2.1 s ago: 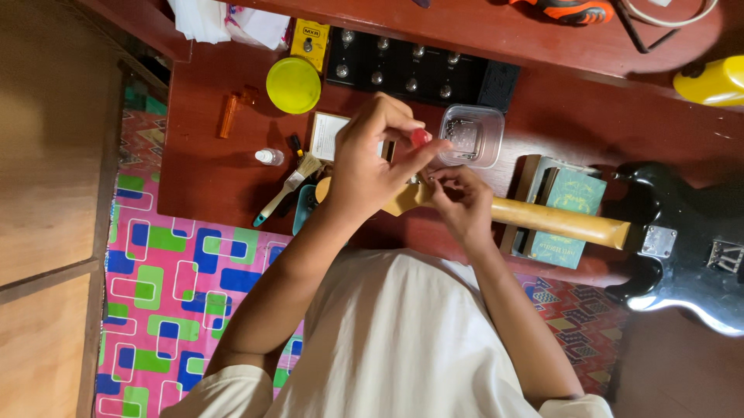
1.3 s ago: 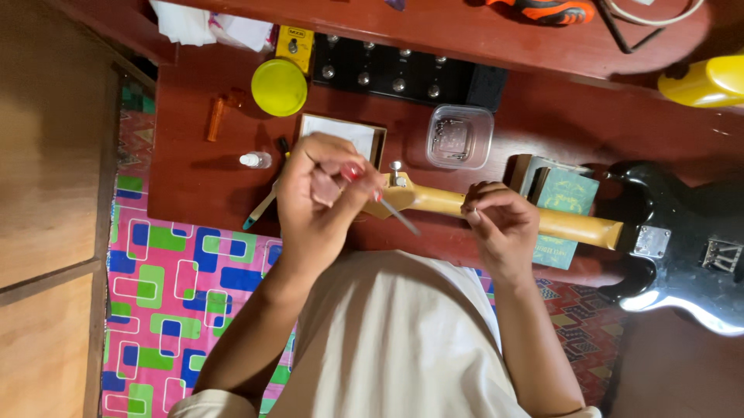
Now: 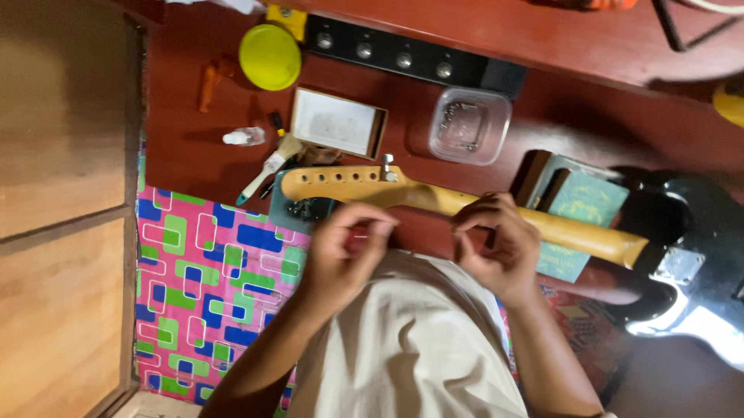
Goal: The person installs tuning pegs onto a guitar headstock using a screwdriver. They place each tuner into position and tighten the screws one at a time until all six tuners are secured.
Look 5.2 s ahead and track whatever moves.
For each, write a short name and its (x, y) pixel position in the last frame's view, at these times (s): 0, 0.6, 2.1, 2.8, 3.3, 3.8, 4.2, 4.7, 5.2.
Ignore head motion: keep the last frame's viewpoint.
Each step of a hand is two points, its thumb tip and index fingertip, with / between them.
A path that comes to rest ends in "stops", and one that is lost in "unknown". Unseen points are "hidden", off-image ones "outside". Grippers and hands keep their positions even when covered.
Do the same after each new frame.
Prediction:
red-handled screwdriver: (358, 237) (248, 231) (247, 213) (229, 258) (356, 251) (371, 246) (359, 235) (338, 206) (347, 205)
tiny metal screw: hidden hidden hidden hidden (388, 256) (404, 241) (400, 233) (394, 185) (394, 184)
left hand: (385, 225)/(394, 219) (261, 218)/(258, 213) (259, 209)/(254, 212) (257, 255)/(263, 247) (389, 255)/(397, 249) (403, 246)/(409, 237) (392, 235)/(400, 232) (357, 195)/(363, 191) (365, 197)/(374, 188)
right hand: (450, 233)/(456, 227) (463, 132)/(459, 124) (305, 216)/(299, 229) (300, 273)/(297, 268) (403, 266)/(393, 269) (420, 256)/(412, 253) (403, 245)/(407, 238) (407, 196)/(405, 192) (400, 195)/(404, 191)

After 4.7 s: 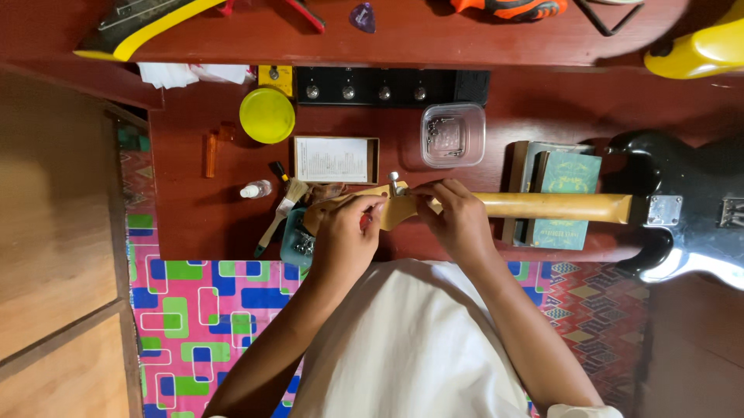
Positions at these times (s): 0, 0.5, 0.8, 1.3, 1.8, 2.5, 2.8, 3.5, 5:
red-handled screwdriver: (365, 221) (370, 220) (372, 221) (373, 220) (373, 221) (454, 230) (508, 193) (491, 180) (461, 206)
left hand: (379, 206)/(384, 201) (385, 208)/(390, 199) (387, 209)/(396, 196) (383, 210)/(392, 199) (383, 209)/(391, 199) (455, 241)/(450, 180) (408, 201)/(412, 197) (406, 192)/(409, 189) (457, 219)/(453, 185)
right hand: (420, 200)/(418, 196) (412, 201)/(416, 197) (412, 198)/(414, 196) (406, 200)/(411, 190) (402, 202)/(411, 190) (444, 248)/(445, 241) (522, 190)/(505, 190) (500, 174)/(488, 176) (440, 202)/(443, 203)

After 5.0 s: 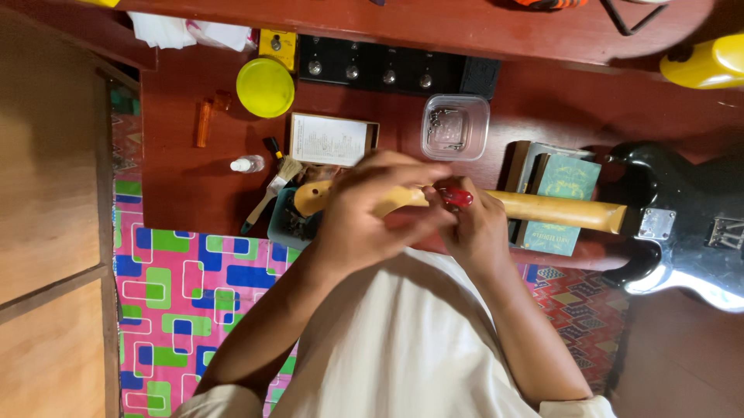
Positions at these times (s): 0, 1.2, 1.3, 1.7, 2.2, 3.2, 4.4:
red-handled screwdriver: (455, 197) (450, 186) (443, 181) (439, 176) (451, 180) (445, 176) (437, 180)
left hand: (448, 208)/(448, 171) (459, 196)/(459, 180) (456, 194)/(463, 179) (456, 191)/(464, 172) (464, 197)/(477, 167) (455, 188)/(472, 174) (437, 192)/(451, 185)
right hand: (434, 191)/(436, 192) (431, 186)/(442, 170) (434, 191)/(438, 174) (434, 185)/(441, 171) (440, 188)/(460, 192) (432, 184)/(444, 180) (456, 193)/(464, 162)

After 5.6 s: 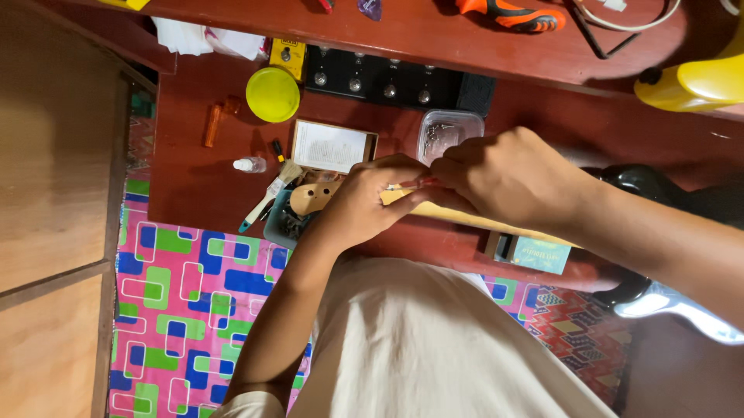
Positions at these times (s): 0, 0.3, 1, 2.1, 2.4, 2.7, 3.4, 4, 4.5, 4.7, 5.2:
red-handled screwdriver: (428, 181) (392, 150) (268, 205) (240, 229) (279, 199) (342, 163) (357, 164) (354, 162) (354, 168) (354, 169) (246, 185)
chrome tuning peg: hidden hidden hidden (309, 246) (322, 227) (361, 187) (373, 181) stops
left hand: (430, 193)/(431, 186) (395, 161)/(395, 144) (263, 218)/(261, 220) (256, 237)/(269, 229) (304, 218)/(308, 217) (359, 173)/(359, 178) (363, 174)/(360, 181) (363, 176)/(356, 174) (365, 186)/(363, 170) (367, 185)/(363, 167) (258, 189)/(257, 193)
right hand: (430, 190)/(455, 176) (491, 137)/(533, 173) (309, 238)/(311, 231) (309, 248)/(305, 241) (323, 229)/(323, 215) (362, 204)/(362, 184) (380, 187)/(376, 180) (404, 198)/(404, 193) (400, 200)/(401, 196) (400, 201)/(401, 198) (318, 249)/(317, 244)

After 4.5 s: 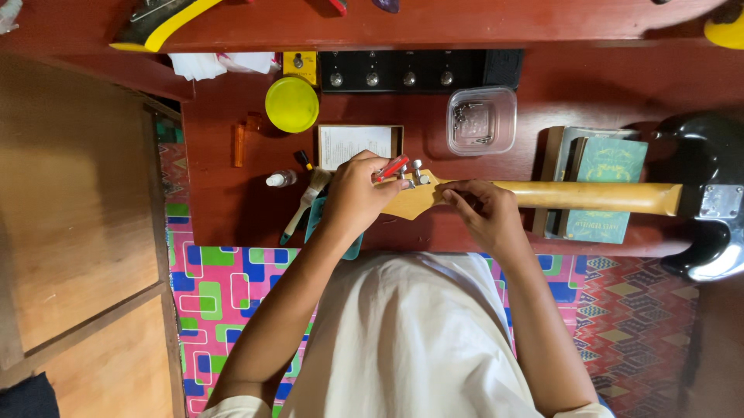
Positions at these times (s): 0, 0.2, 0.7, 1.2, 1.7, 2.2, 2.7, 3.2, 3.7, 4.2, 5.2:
red-handled screwdriver: (389, 170) (389, 170) (286, 205) (289, 247) (296, 244) (295, 244) (293, 244) (292, 244) (294, 244) stops
left hand: (404, 186)/(398, 170) (405, 185)/(398, 166) (298, 206)/(298, 210) (300, 251)/(302, 243) (305, 248)/(308, 242) (304, 245)/(306, 249) (304, 247)/(304, 251) (305, 247)/(308, 245) (306, 247)/(309, 243) (307, 247)/(312, 244) (310, 245)/(314, 247)
right hand: (442, 194)/(442, 189) (442, 195)/(442, 191) (365, 256)/(363, 252) (337, 242)/(337, 246) (340, 233)/(341, 235) (349, 231)/(351, 226) (356, 223)/(352, 227) (368, 226)/(360, 232) (365, 227)/(358, 234) (353, 228)/(356, 229) (351, 231)/(356, 228)

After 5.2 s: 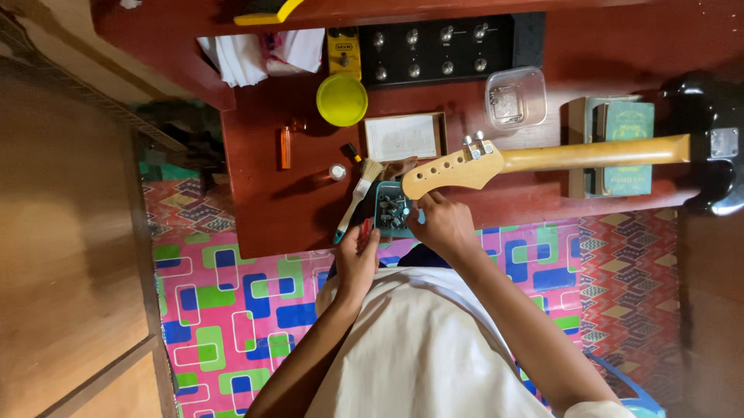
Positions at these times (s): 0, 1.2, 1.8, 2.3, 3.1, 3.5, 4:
red-handled screwdriver: (365, 233) (425, 208) (422, 198) (389, 208) (391, 209) (391, 213) (392, 215)
left hand: (377, 233)/(379, 236) (446, 211)/(442, 217) (436, 203)/(439, 208) (409, 205)/(404, 209) (402, 208)/(400, 210) (404, 211)/(400, 212) (404, 213)/(400, 214)
right hand: (416, 213)/(421, 209) (465, 204)/(477, 189) (451, 197)/(451, 190) (432, 174)/(428, 175) (430, 183)/(428, 181) stops

